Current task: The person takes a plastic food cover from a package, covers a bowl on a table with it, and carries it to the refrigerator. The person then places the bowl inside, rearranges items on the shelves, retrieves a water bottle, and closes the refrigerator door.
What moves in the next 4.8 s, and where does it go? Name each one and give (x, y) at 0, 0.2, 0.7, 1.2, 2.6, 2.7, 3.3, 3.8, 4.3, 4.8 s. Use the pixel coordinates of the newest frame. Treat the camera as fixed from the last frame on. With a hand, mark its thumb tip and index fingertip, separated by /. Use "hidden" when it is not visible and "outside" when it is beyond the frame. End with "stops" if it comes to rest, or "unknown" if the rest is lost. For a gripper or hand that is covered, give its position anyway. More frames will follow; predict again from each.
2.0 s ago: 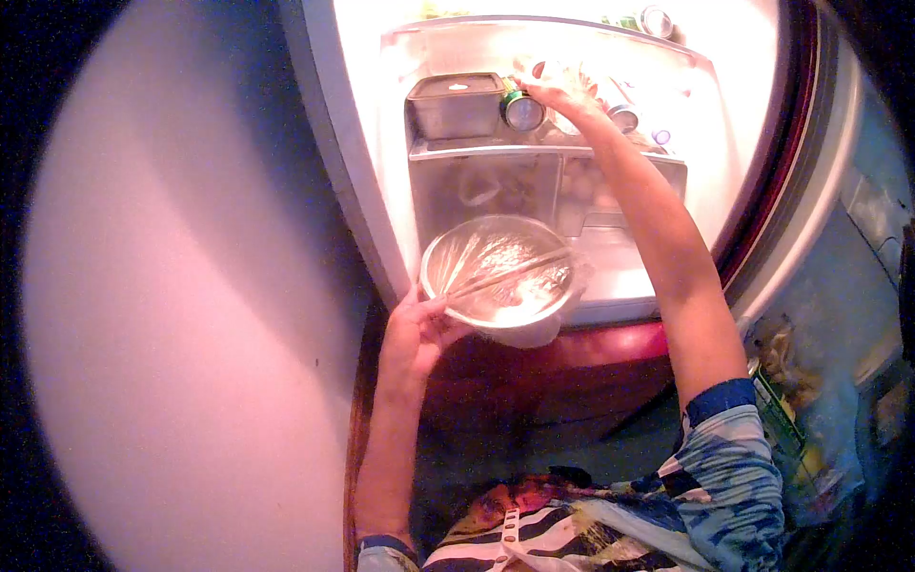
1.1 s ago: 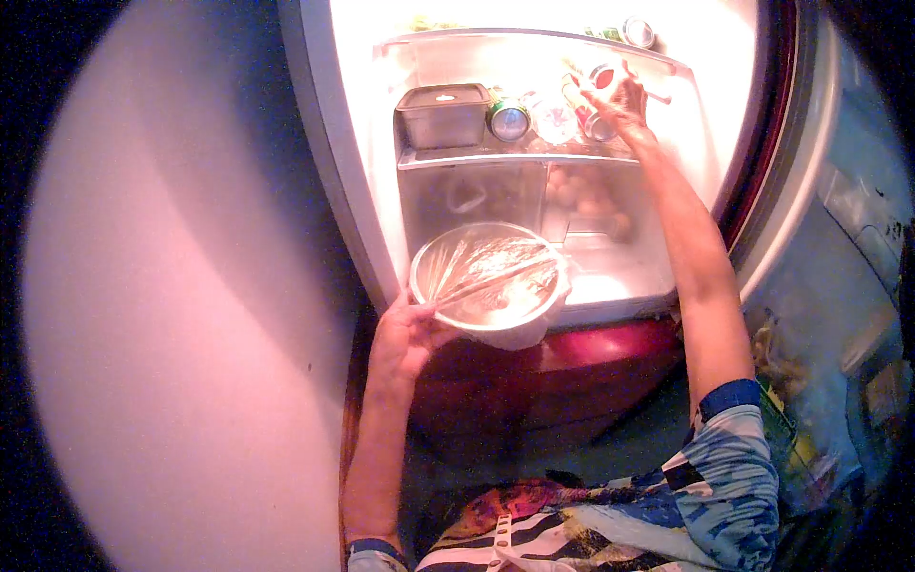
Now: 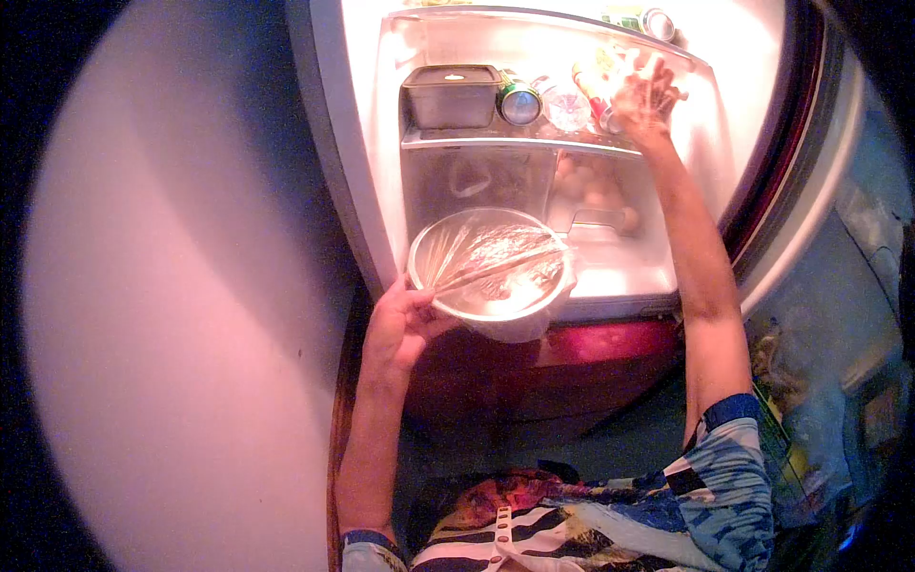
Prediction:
rectangular metal lidded container: (452, 96) (452, 96) (433, 97) (591, 20) (604, 1) (604, 1) (604, 1) hidden hidden hidden
green drink can: (518, 100) (518, 100) (518, 100) (518, 100) (487, 80) (485, 72) (563, 63) (554, 89) (550, 97) (546, 105)
clear water bottle with blue label: (566, 106) (566, 106) (566, 106) (566, 106) (566, 106) (566, 106) (566, 106) (566, 106) (566, 106) (437, 97)
right hand: (608, 82)/(635, 57) (481, 99)/(479, 69) (446, 112)/(441, 78) (599, 11)/outside (498, 90)/(497, 77) (497, 84)/(494, 69) (563, 78)/(576, 51) (543, 90)/(564, 74) (495, 89)/(508, 59) (423, 114)/(439, 81)

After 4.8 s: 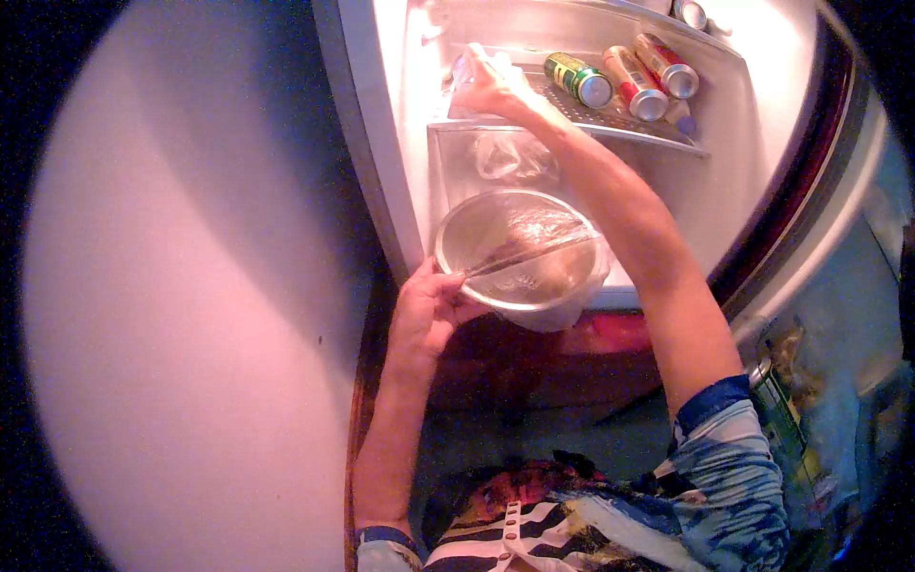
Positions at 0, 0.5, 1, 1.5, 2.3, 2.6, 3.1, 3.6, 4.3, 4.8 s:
white bowl with plastic cover: (518, 253) (519, 252) (518, 254) (518, 252) (520, 255) (521, 257) (519, 262) (532, 258) (562, 156) (510, 116)
clear water bottle with blue label: (469, 74) (536, 78) (541, 84) (548, 82) (662, 205) (644, 259) stops
left hand: (459, 273)/(458, 244) (458, 269)/(456, 239) (460, 271)/(461, 245) (462, 269)/(462, 243) (456, 270)/(458, 246) (456, 274)/(455, 250) (453, 276)/(456, 255) (461, 269)/(466, 243) (441, 141)/(456, 140) (418, 113)/(420, 113)
right hand: (454, 92)/(469, 58) (532, 101)/(527, 73) (536, 105)/(540, 72) (534, 104)/(558, 70) (661, 235)/(692, 196) (659, 275)/(658, 231) (589, 257)/(587, 256) (602, 249)/(598, 247) (660, 135)/(636, 128) (593, 96)/(579, 101)

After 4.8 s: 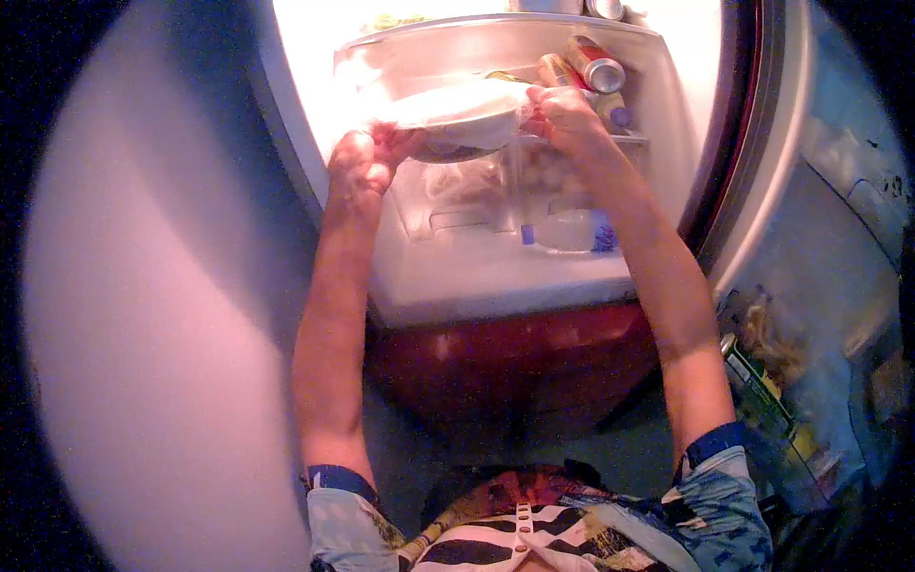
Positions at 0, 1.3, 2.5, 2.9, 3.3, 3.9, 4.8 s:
white bowl with plastic cover: (457, 117) (438, 107) stops
clear water bottle with blue label: (570, 233) (570, 233) (566, 241) (564, 247) (573, 268) (519, 216) (502, 262)
tall red and gold can: (593, 66) (593, 66) (593, 66) (593, 66) (593, 66) (593, 66) (562, 230)
left hand: (386, 122)/(389, 122) (374, 102)/(386, 101) (496, 117)/(494, 94) (509, 142)/(494, 134) (487, 153)/(480, 137) (548, 199)/(483, 167) (511, 246)/(481, 235)
right hand: (526, 90)/(515, 96) (502, 111)/(516, 85) (613, 247)/(602, 207) (605, 281)/(607, 246) (589, 308)/(617, 269) (570, 221)/(595, 176) (598, 254)/(610, 213)

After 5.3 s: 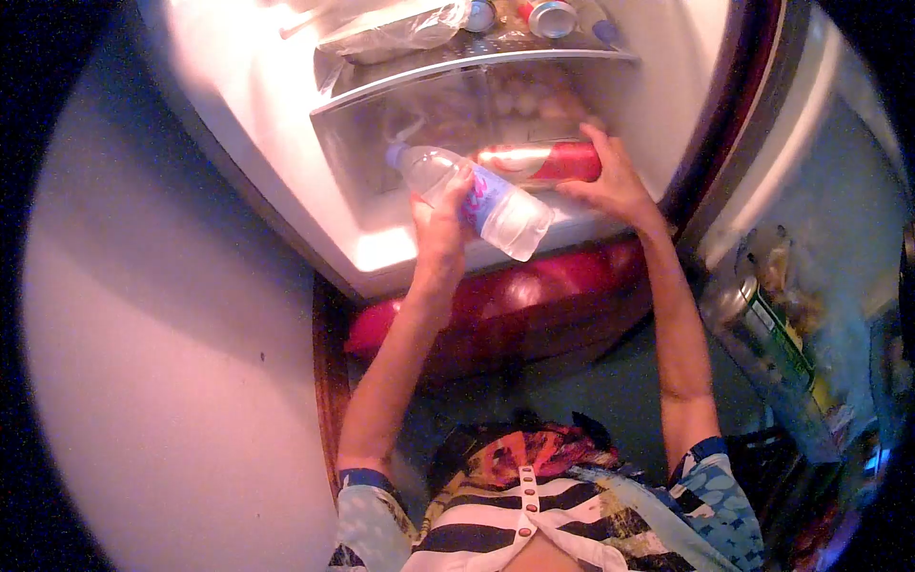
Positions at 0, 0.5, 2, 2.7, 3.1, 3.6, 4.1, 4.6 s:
clear water bottle with blue label: (472, 199) (477, 197) (462, 186) (511, 97) (527, 89) (571, 145) stops
tall red and gold can: (540, 163) (521, 167) (608, 121) (604, 116) (616, 130) stops
left hand: (467, 174)/(452, 168) (460, 174)/(473, 165) (467, 168)/(461, 162) (544, 133)/(482, 84) (558, 129)/(481, 88) (640, 250)/(613, 199) (642, 449)/(653, 432) (735, 463)/(745, 451)
right hand: (570, 185)/(584, 128) (532, 191)/(558, 137) (583, 122)/(622, 117) (588, 149)/(617, 129) (588, 184)/(626, 144) (614, 385)/(628, 362) (623, 474)/(635, 459) (695, 512)/(702, 504)

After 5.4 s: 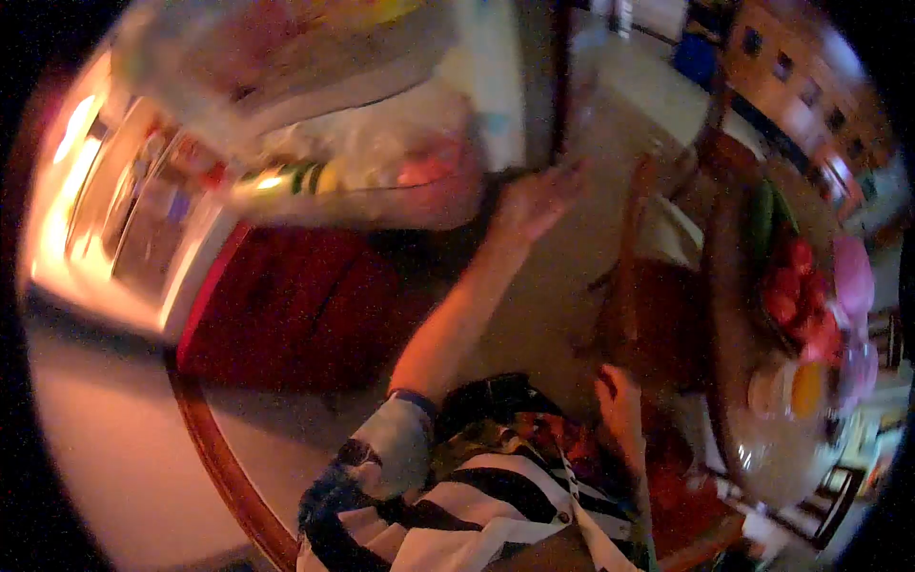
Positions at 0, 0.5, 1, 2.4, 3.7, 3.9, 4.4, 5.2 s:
dark red refrigerator door: (357, 71) (288, 207) (179, 280) stops
left hand: (544, 172)/(560, 158) (406, 345)/(460, 309) (234, 443)/(252, 392) (373, 537)/(376, 523) (296, 113)/(302, 120) (351, 84)/(357, 89) (392, 41)/(399, 45) outside/(451, 2)
right hand: (599, 383)/(604, 368) (562, 363)/(555, 351) (518, 353)/(510, 343) (455, 508)/(443, 499) (377, 149)/(374, 153) (394, 119)/(393, 121) (417, 28)/(417, 32) (447, 1)/(453, 3)

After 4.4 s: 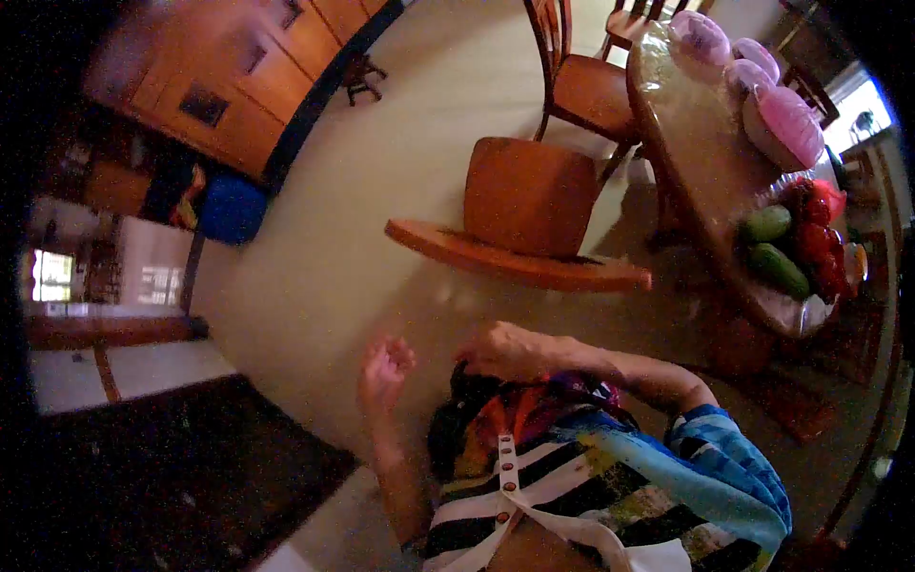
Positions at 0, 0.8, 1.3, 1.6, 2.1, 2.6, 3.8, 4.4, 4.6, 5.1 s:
left hand: (379, 345)/(387, 340) (305, 202)/(315, 202) (357, 216)/(369, 217) (423, 355)/(445, 350) (722, 485)/(717, 480) (799, 481)/(794, 481) unknown
right hand: (473, 368)/(462, 361) (355, 237)/(356, 230) (346, 282)/(356, 272) (403, 407)/(415, 390) (680, 506)/(684, 496) (762, 476)/(761, 473) (799, 499)/(798, 495) (851, 463)/(849, 468) (850, 476)/(846, 483) (836, 500)/(830, 507)

